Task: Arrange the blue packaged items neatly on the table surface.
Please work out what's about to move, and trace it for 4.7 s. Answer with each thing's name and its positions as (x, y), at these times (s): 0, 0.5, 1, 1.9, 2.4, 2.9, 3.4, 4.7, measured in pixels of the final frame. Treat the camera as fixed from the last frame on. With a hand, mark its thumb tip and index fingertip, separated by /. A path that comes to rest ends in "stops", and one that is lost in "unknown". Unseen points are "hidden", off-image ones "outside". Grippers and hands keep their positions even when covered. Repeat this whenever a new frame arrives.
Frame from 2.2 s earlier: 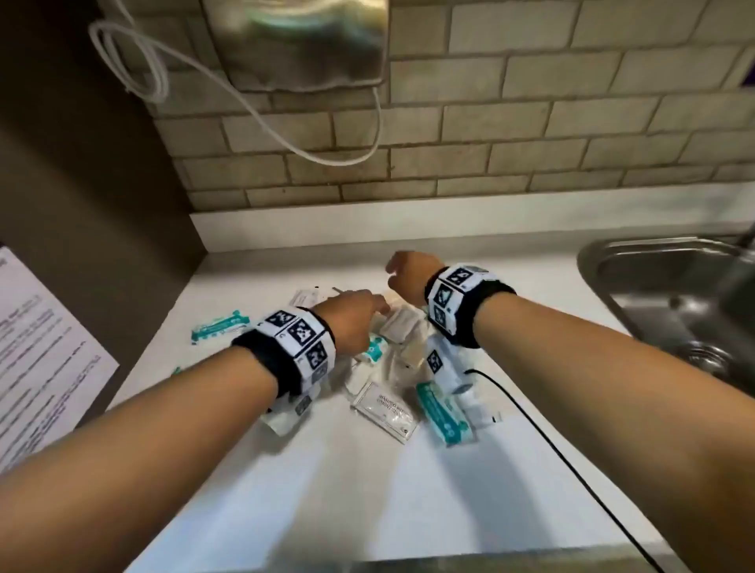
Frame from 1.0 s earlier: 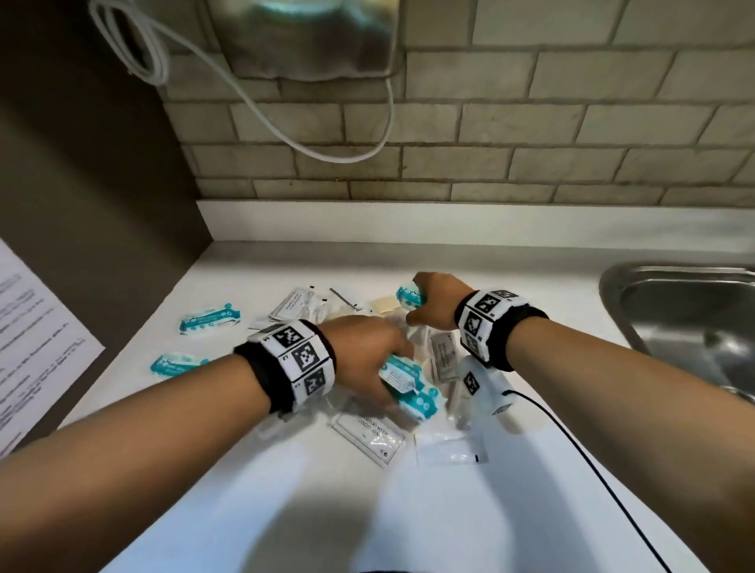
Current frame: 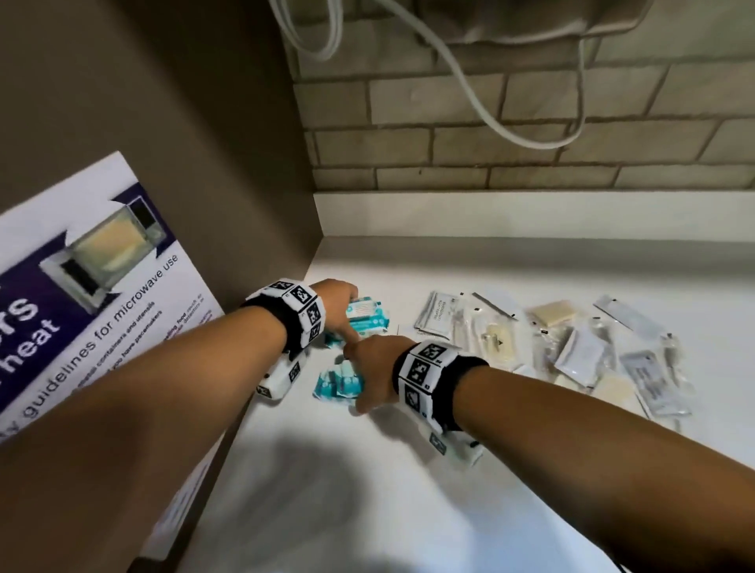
teal mini wipes pack: (335, 388) (483, 363) (721, 371) outside outside (749, 407) outside outside
teal mini wipes pack: (350, 376) (499, 343) (721, 350) (710, 374) (696, 379) (696, 379) (701, 372) (714, 379)
teal mini wipes pack: (363, 325) (479, 260) (729, 304) (705, 335) (705, 342) (683, 347) (696, 343) (708, 347)
teal mini wipes pack: (368, 315) (481, 250) (749, 293) outside (752, 314) outside (746, 313) (720, 323)
teal mini wipes pack: (365, 307) (471, 243) (735, 282) (737, 297) (722, 301) (729, 305) (697, 280) (720, 298)
left hand: (358, 340)/(351, 313) (468, 283)/(459, 249) (714, 327)/(701, 286) (733, 320)/(697, 303) (718, 326)/(694, 308) (723, 330)/(705, 311) (678, 273)/(660, 272) (702, 311)/(677, 295)
right hand: (351, 409)/(347, 362) (510, 374)/(501, 340) outside/(744, 347) outside outside outside/(752, 380) outside/(729, 319) (723, 313)/(728, 307)

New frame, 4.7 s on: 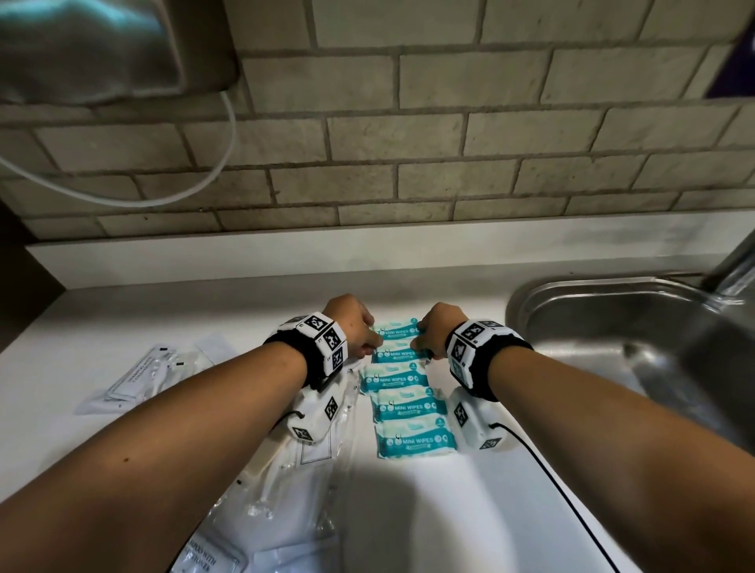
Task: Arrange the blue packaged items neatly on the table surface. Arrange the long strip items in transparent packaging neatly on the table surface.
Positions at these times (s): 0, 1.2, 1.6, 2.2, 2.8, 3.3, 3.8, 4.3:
teal mini wipes pack: (415, 439) (415, 439) (415, 439) (404, 443) (404, 444) (401, 448) (412, 444) (412, 444)
teal mini wipes pack: (408, 405) (404, 406) (404, 407) (391, 412) (392, 409) (389, 415) (404, 406) (404, 406)
teal mini wipes pack: (394, 377) (400, 379) (401, 381) (384, 392) (383, 384) (380, 388) stops
left hand: (385, 344)/(375, 327) (381, 380)/(378, 367) (384, 378)/(375, 362) (399, 319)/(406, 302) (395, 331)/(409, 316) (393, 335)/(409, 318) (378, 315)/(378, 298) (305, 393)/(275, 389)
right hand: (411, 342)/(428, 333) (418, 409)/(437, 397) (412, 410)/(432, 393) (423, 470)/(380, 377) (424, 465)/(385, 378) (422, 476)/(380, 371) (361, 444)/(378, 386) (316, 424)/(329, 404)

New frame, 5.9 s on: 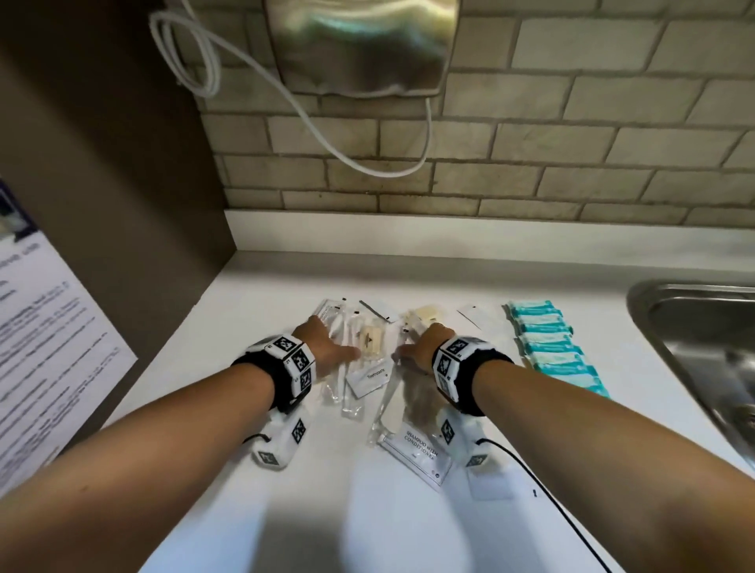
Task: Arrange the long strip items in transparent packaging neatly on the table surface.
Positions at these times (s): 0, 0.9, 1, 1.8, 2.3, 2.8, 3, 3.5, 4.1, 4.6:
bunch of clear-wrapped toothbrushes: (346, 354) (372, 307) (369, 322) (395, 339) (430, 311) (438, 362) (445, 361) (416, 322) (392, 297) (385, 266)
plain white sachet: (503, 482) (503, 482) (503, 482) (503, 482) (503, 482) (503, 482) (503, 482) (499, 482) (471, 357) hidden
left hand: (360, 350)/(321, 331) (379, 302)/(383, 288) (374, 314)/(375, 306) (404, 339)/(401, 337) (452, 293)/(438, 274) (491, 360)/(445, 317) (491, 358)/(449, 313) (434, 317)/(407, 283) (411, 283)/(382, 257) (400, 263)/(374, 243)
right hand: (401, 353)/(420, 345) (436, 342)/(447, 327) (425, 345)/(439, 334) (437, 293)/(461, 280) (443, 281)/(448, 288) (466, 343)/(455, 342) (464, 334)/(460, 332) (510, 516)/(493, 463) (465, 353)/(479, 352) (448, 352)/(466, 317)

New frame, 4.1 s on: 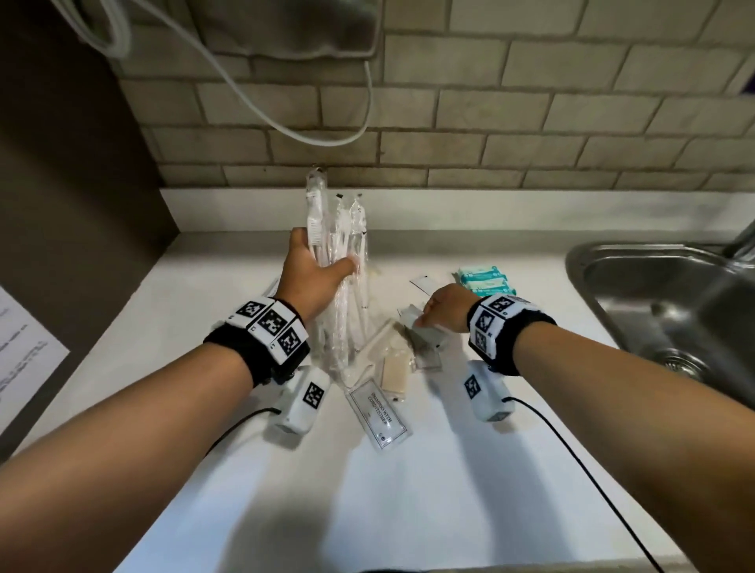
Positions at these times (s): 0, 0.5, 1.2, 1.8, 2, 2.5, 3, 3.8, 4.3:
bunch of clear-wrapped toothbrushes: (337, 269) (331, 240) (290, 255) (226, 256) (252, 262) (276, 264) (235, 223) (261, 233) (377, 286)
printed shampoo sachet: (379, 413) (379, 413) (379, 413) (379, 413) (362, 431) (325, 397) (277, 384) (277, 384) hidden
wrapped cream soap bar: (395, 371) (395, 371) (395, 371) (395, 371) (317, 393) (295, 377) hidden hidden hidden
wrapped cream soap bar: (361, 279) (361, 279) (361, 279) (361, 279) (361, 279) (361, 279) (361, 279) (309, 296) (313, 297)
clear-wrapped white comb: (369, 352) (369, 352) (335, 364) (233, 339) stops
small white sachet: (415, 321) (426, 332) (360, 344) (294, 357) (276, 339) (276, 339) (276, 339) (276, 339) hidden
left hand: (355, 254)/(325, 229) (346, 235)/(318, 217) (303, 252)/(273, 228) (241, 251)/(211, 227) (265, 256)/(236, 232) (290, 258)/(262, 230) (247, 221)/(215, 193) (268, 226)/(241, 201) (391, 276)/(366, 260)
right hand: (413, 321)/(428, 319) (400, 321)/(417, 287) (367, 349)/(375, 334) (286, 346)/(308, 308) (319, 424)/(322, 378) (310, 408)/(310, 386) (305, 323)/(317, 322) (314, 298)/(298, 280) (393, 300)/(402, 291)

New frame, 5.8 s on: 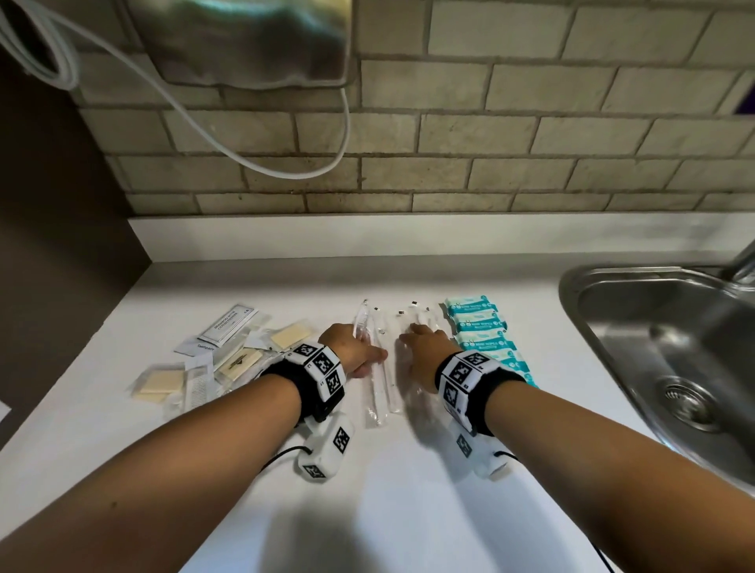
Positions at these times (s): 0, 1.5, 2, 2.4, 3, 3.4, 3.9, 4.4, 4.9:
bunch of clear-wrapped toothbrushes: (389, 354) (370, 361) (371, 361) (393, 356) (392, 354) stops
left hand: (384, 358)/(371, 355) (342, 345)/(345, 330) (355, 364)/(360, 334) (404, 387)/(398, 356) (437, 394)/(425, 354) (441, 410)/(426, 365) (439, 407)/(424, 358) (434, 398)/(414, 352) (433, 395)/(412, 351)
right hand: (418, 373)/(403, 338) (379, 383)/(369, 349) (366, 372)/(369, 338) (415, 394)/(416, 355) (457, 382)/(448, 366) (444, 400)/(443, 383) (448, 413)/(445, 369) (447, 402)/(444, 369) (439, 409)/(439, 375)

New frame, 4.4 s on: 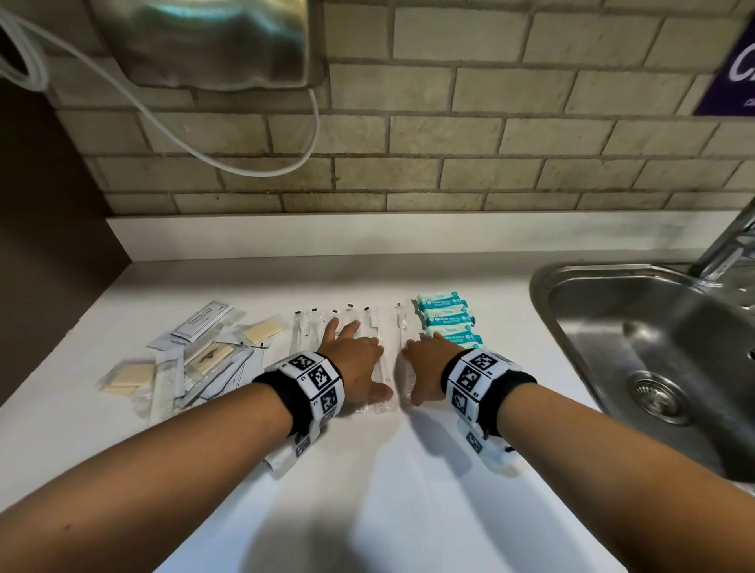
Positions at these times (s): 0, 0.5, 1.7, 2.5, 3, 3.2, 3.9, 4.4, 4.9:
bunch of clear-wrapped toothbrushes: (357, 345) (356, 344) (343, 348) (342, 346) (342, 346) (340, 346) (324, 349) (322, 349) (318, 347)
left hand: (397, 389)/(382, 346) (396, 386)/(380, 344) (336, 386)/(334, 342) (342, 388)/(338, 340) (342, 390)/(338, 340) (340, 386)/(337, 337) (296, 384)/(294, 340) (287, 384)/(287, 343) (287, 387)/(287, 345)
right hand: (411, 394)/(412, 362) (402, 400)/(406, 368) (353, 395)/(351, 353) (355, 399)/(355, 366) (350, 402)/(351, 361) (352, 399)/(345, 348) (328, 386)/(327, 353) (312, 399)/(314, 355) (311, 396)/(312, 359)

